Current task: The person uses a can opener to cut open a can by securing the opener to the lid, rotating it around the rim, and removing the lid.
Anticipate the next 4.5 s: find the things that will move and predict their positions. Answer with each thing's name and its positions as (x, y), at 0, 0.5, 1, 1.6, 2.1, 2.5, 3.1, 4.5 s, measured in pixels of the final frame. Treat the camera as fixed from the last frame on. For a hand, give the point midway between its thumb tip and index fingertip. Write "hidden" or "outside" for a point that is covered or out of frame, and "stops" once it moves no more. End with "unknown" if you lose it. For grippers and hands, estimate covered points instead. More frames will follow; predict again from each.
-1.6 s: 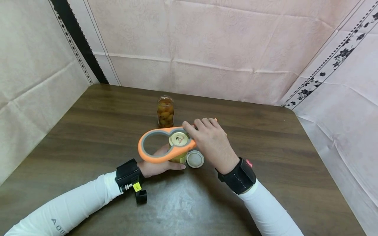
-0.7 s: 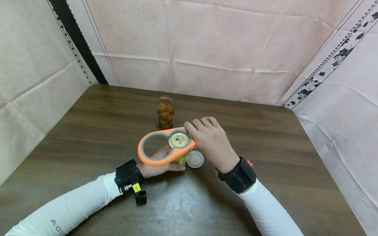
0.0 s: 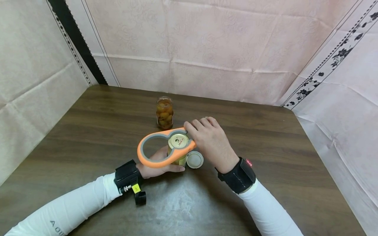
left hand: (186, 153) (186, 152) (185, 152) (186, 153) (186, 154) (186, 154) (185, 151) (179, 138)

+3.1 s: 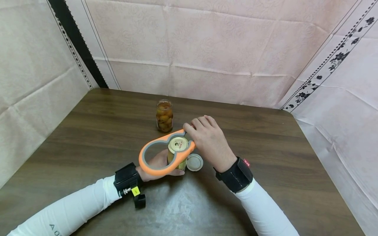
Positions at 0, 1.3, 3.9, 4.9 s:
left hand: (185, 153) (178, 140) (180, 146) unknown
right hand: (189, 130) (187, 127) (177, 130) (182, 130)

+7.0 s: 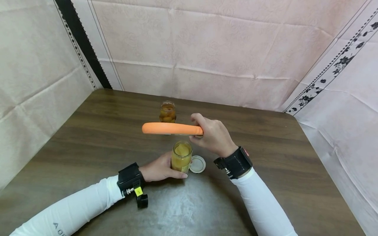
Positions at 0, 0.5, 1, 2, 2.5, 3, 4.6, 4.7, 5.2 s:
orange and gray jar opener: (179, 130) (180, 127) (180, 124) (196, 127) (203, 131) (208, 130) (203, 149) (203, 150) (199, 157)
gold jar lid with white underside: (184, 133) (184, 132) (184, 129) (201, 130) (208, 135) (213, 132) (208, 149) (207, 151) (203, 157)
glass jar of yellow fruit: (181, 157) (182, 157) (182, 157) (182, 156) (181, 156) (182, 156) hidden (183, 146) (184, 144)
right hand: (191, 128) (191, 127) (193, 125) (207, 132) (213, 136) (218, 137) (213, 150) (212, 152) (210, 157)

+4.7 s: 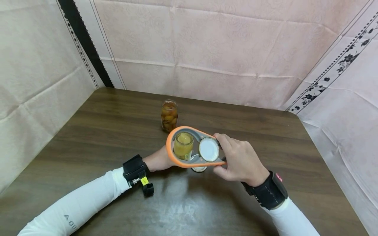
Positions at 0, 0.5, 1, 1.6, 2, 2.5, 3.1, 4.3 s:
orange and gray jar opener: (204, 149) (200, 156) (195, 165) (194, 172) (192, 176) (190, 179) (189, 184) (188, 189)
gold jar lid with white underside: (209, 149) (204, 156) (201, 163) (199, 170) (197, 174) (195, 178) (194, 182) (192, 186)
glass jar of yellow fruit: (184, 145) (185, 143) (186, 140) (188, 138) (189, 136) (191, 134) (193, 132) (195, 129)
left hand: (200, 148) (195, 153) (194, 154) (193, 147) (195, 145) (196, 143) (197, 141) (199, 137)
right hand: (213, 151) (211, 156) (208, 163) (206, 170) (204, 174) (202, 178) (200, 181) (198, 185)

